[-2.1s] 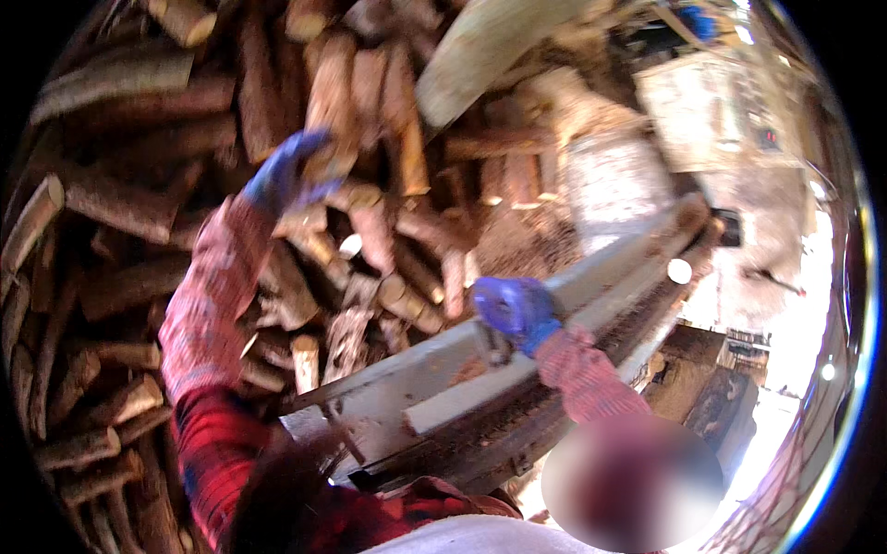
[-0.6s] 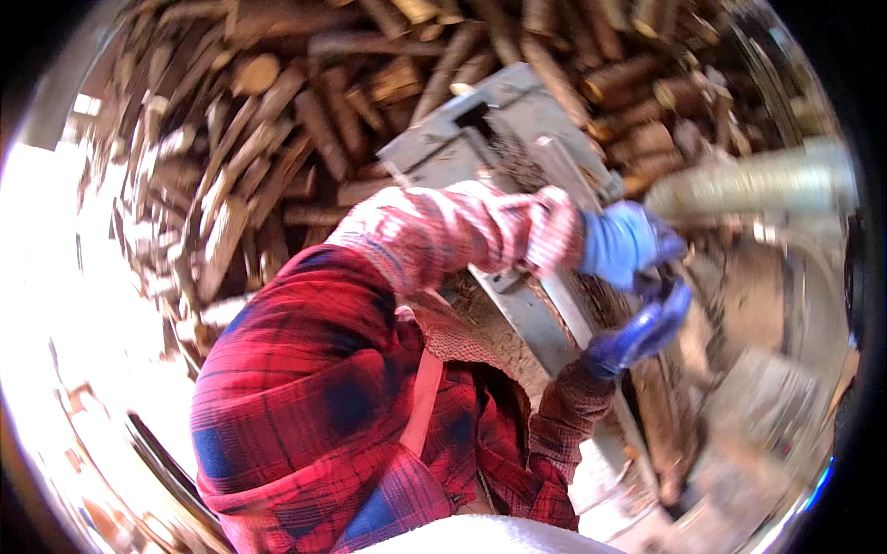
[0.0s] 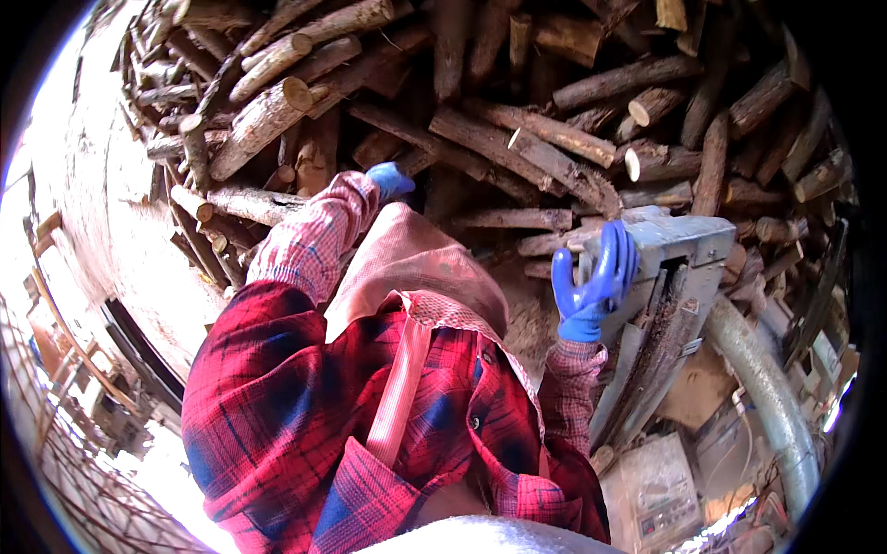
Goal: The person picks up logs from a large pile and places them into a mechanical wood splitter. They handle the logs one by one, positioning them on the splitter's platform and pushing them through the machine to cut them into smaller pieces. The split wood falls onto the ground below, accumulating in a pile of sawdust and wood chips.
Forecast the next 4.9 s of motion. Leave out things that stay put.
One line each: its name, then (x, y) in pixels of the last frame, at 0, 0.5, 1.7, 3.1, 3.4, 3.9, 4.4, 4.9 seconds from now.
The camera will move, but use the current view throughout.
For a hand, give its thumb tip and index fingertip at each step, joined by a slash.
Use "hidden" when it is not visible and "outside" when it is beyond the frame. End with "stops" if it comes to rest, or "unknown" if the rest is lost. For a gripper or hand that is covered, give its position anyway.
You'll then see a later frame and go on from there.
tan peeled log: (543, 132) (562, 123) (765, 152) (592, 473) (592, 473) hidden hidden hidden
thick log with furrowed bark: (492, 148) (492, 148) (492, 148) (492, 148) (492, 148) (495, 150) (441, 161) (695, 313)
left hand: (413, 189)/(404, 186) (498, 134)/(508, 106) (473, 137)/(530, 64) (575, 116)/(575, 71) (397, 160)/(390, 149) (462, 113)/(456, 120) (381, 199)/(362, 169) (551, 316)/(629, 240)
right hand: (563, 252)/(610, 228) (565, 268)/(606, 268) (635, 187)/(705, 154) (468, 323)/(473, 309) (492, 208)/(486, 213) (521, 170)/(506, 168) (487, 172)/(469, 151) (714, 310)/(739, 280)

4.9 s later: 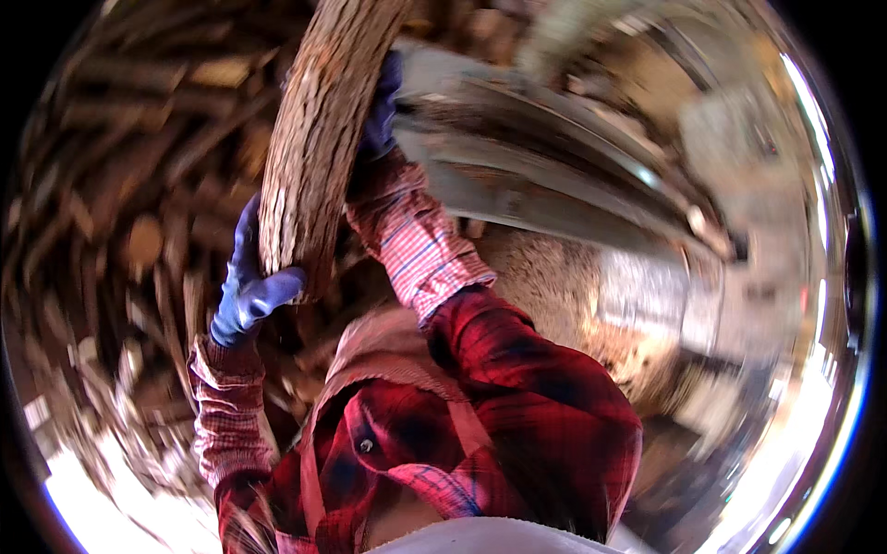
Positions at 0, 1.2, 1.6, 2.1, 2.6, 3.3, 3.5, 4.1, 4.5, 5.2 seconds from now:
thick log with furrowed bark: (326, 125) (713, 202) (713, 202) (713, 202) (713, 202) (713, 202) (713, 202) (713, 202) (713, 202) hidden
slim reddish-brown log: (316, 289) (316, 289) (316, 289) (316, 289) (370, 310) (462, 341) (482, 344) (592, 340) (613, 303) (704, 305)
brown log with a pale stripped patch: hidden (369, 237) (369, 237) (369, 237) (375, 237) (394, 267) (453, 284) (642, 304) (713, 273) (736, 255)
left hand: (296, 282)/(268, 198) (611, 262)/(603, 246) (484, 380)/(477, 386) (411, 318)/(400, 314) (401, 296)/(399, 295) (484, 331)/(484, 331) (487, 328)/(487, 319) (586, 341)/(564, 334) (614, 326)/(593, 308) (687, 294)/(670, 277)
right hand: (384, 77)/(363, 48) (538, 288)/(530, 278) (469, 278)/(464, 275) (410, 232)/(387, 214) (369, 219)/(354, 225) (413, 236)/(400, 224) (456, 264)/(464, 271) (640, 306)/(594, 277) (696, 272)/(671, 226) (705, 246)/(717, 210)

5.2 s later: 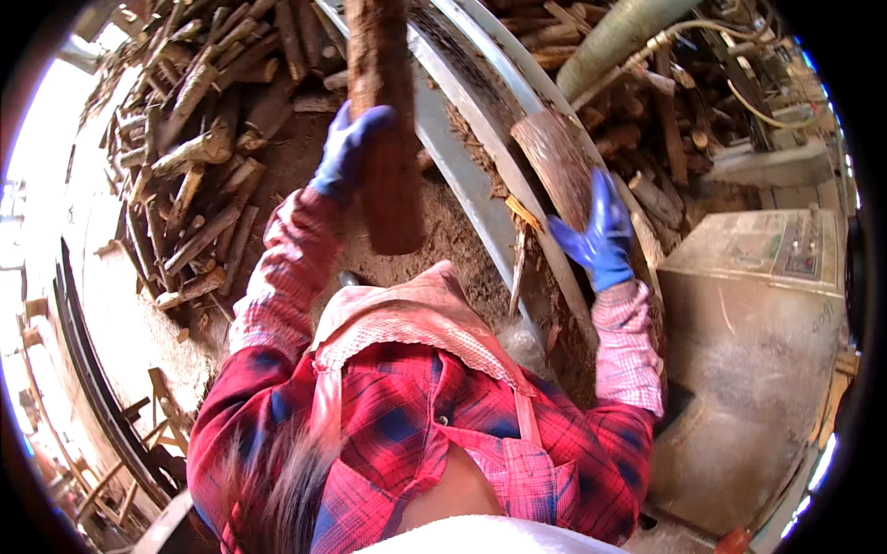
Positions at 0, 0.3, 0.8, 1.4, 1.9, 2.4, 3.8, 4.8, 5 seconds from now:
slim reddish-brown log: (384, 118) (503, 63) (498, 69) (506, 85) hidden hidden hidden hidden hidden
knobby log with a branch stub: hidden hidden (194, 285) (194, 285) (194, 285) (197, 291) (257, 244) (275, 184) (263, 161)
straight pinkish-brown log: hidden hidden hidden (203, 235) (203, 235) (203, 235) (233, 199) (470, 84) (509, 147)
left hand: (384, 110)/(385, 92) (442, 30)/outside (307, 237)/(289, 236) (268, 304)/(276, 313) (229, 284)/(237, 293) (181, 273)/(168, 272) (227, 272)/(239, 262) (252, 195)/(264, 186) (249, 181)/(258, 170)
right hand: (555, 222)/(596, 171) (480, 60)/(513, 7) (548, 133)/(564, 92) (341, 156)/(352, 134) (268, 171)/(278, 162) (245, 224)/(241, 207) (252, 206)/(245, 208) (492, 137)/(506, 107) (378, 129)/(392, 101)

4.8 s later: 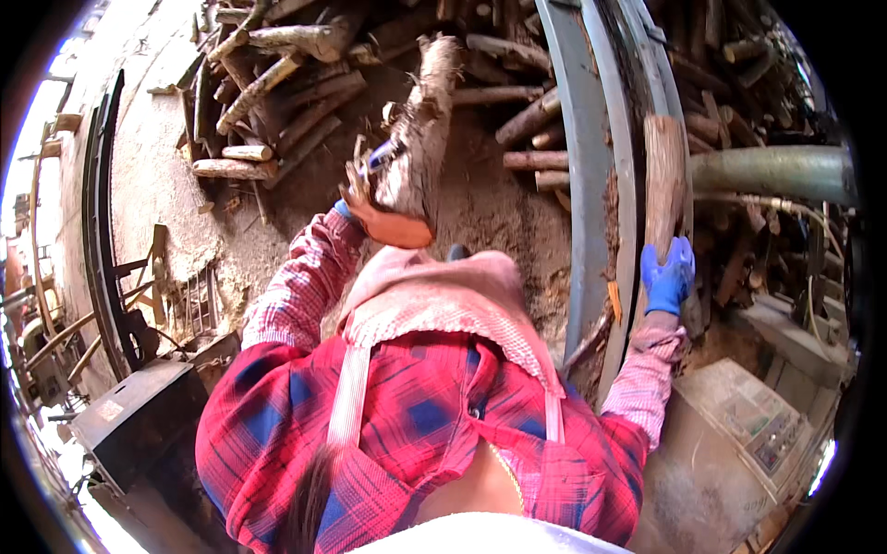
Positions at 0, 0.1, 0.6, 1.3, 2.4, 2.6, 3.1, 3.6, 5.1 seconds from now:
knobby log with a branch stub: (416, 145) (421, 118) (462, 107) (756, 132) (584, 79) hidden hidden hidden hidden
straight pinkish-brown log: (665, 191) (658, 268) (658, 268) (658, 268) hidden hidden hidden hidden hidden
long mottled yellowish log: (259, 91) (259, 91) (259, 91) (259, 91) (259, 91) (259, 91) (238, 107) (263, 103) (709, 132)
left hand: (398, 157)/(408, 146) (409, 144)/(416, 129) (446, 91)/(453, 70) (740, 77)/(743, 46) (298, 221)/(304, 227) (286, 249)/(291, 258) (328, 239)/(333, 244) (273, 193)/(262, 199) (474, 114)/(451, 89)
right hand: (645, 240)/(672, 222) (574, 181)/(597, 156) (456, 141)/(471, 106) (757, 138)/(733, 109) (366, 115)/(381, 80) (333, 121)/(340, 90) (281, 96)/(267, 80) (286, 105)/(293, 110) (684, 187)/(720, 172)

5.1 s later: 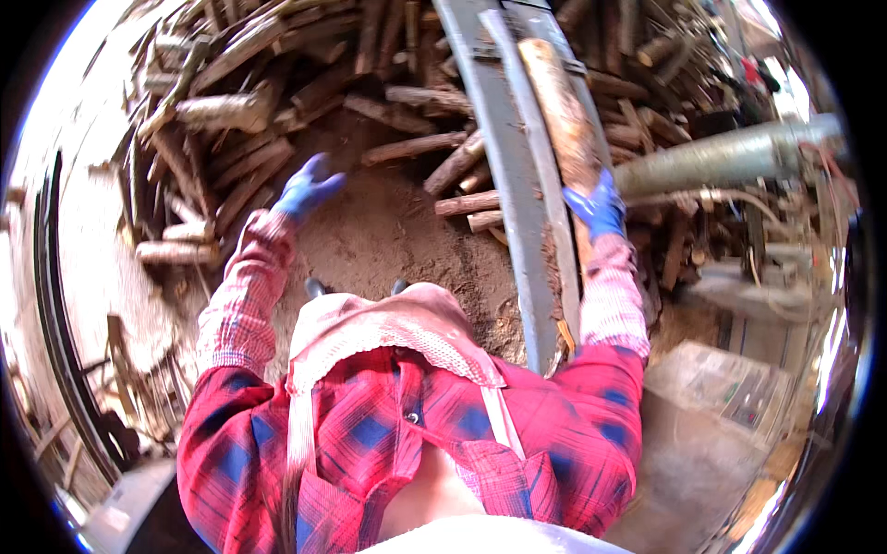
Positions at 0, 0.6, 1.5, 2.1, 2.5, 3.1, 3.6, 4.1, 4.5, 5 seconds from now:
long mottled yellowish log: (565, 127) (339, 488) stops
slim smooth pale log: (188, 231) (188, 231) (185, 231) (208, 190) (201, 173) (261, 146) (455, 89) (468, 159) (477, 222) (450, 259)
slim rough pinkish log: (181, 213) (181, 213) (181, 213) (193, 218) (165, 192) (218, 164) (241, 144) (232, 157) (317, 158) (392, 226)
left hand: (340, 177)/(324, 156) (237, 287)/(241, 297) (222, 254)/(220, 257) (212, 223)/(202, 235) (188, 222)/(205, 221) (228, 186)/(239, 175) (247, 170)/(262, 151) (228, 158)/(249, 138) (311, 145)/(343, 75) (381, 208)/(406, 233)
right hand: (568, 191)/(607, 165) (282, 190)/(292, 163) (205, 239)/(209, 217) (224, 188)/(235, 198) (211, 198)/(223, 198) (250, 203)/(268, 183) (452, 154)/(500, 129) (471, 241)/(524, 228) (471, 286)/(514, 273) (416, 285)/(475, 278)

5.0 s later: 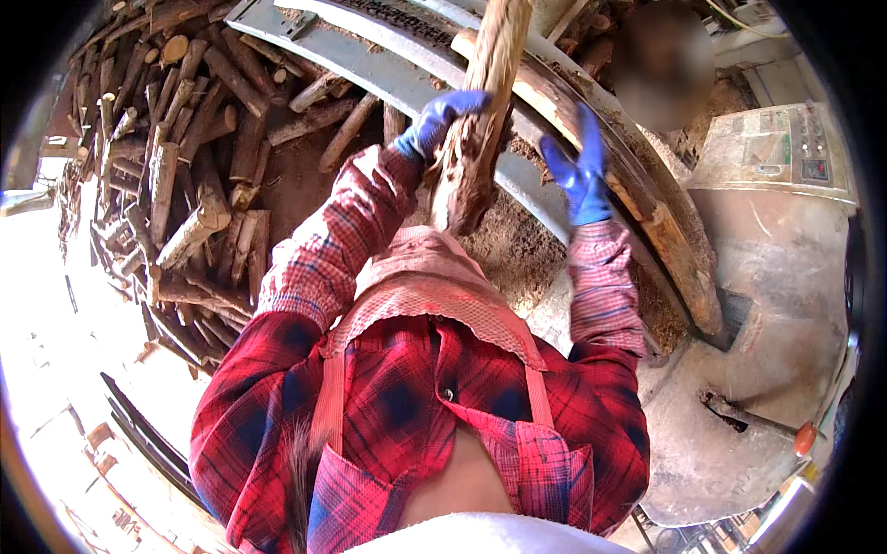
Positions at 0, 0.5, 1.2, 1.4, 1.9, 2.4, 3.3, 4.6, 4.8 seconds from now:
slim rough pinkish log: (481, 111) (442, 16) (454, 4) (484, 3) (484, 3) hidden hidden hidden hidden
left hand: (467, 95)/(494, 110) (439, 7)/outside (327, 351)/(336, 361) (308, 319)/(316, 325) (242, 291)/(248, 293) (208, 257)/(224, 254) (170, 279)/(172, 273) (219, 252)/(214, 255) (259, 309)/(266, 316)
right hand: (538, 140)/(574, 108) (431, 23)/outside (489, 41)/(495, 8) (340, 72)/(341, 47) (250, 203)/(253, 182) (202, 209)/(207, 197) (187, 228)/(186, 249) (205, 177)/(209, 170) (206, 215)/(212, 207)

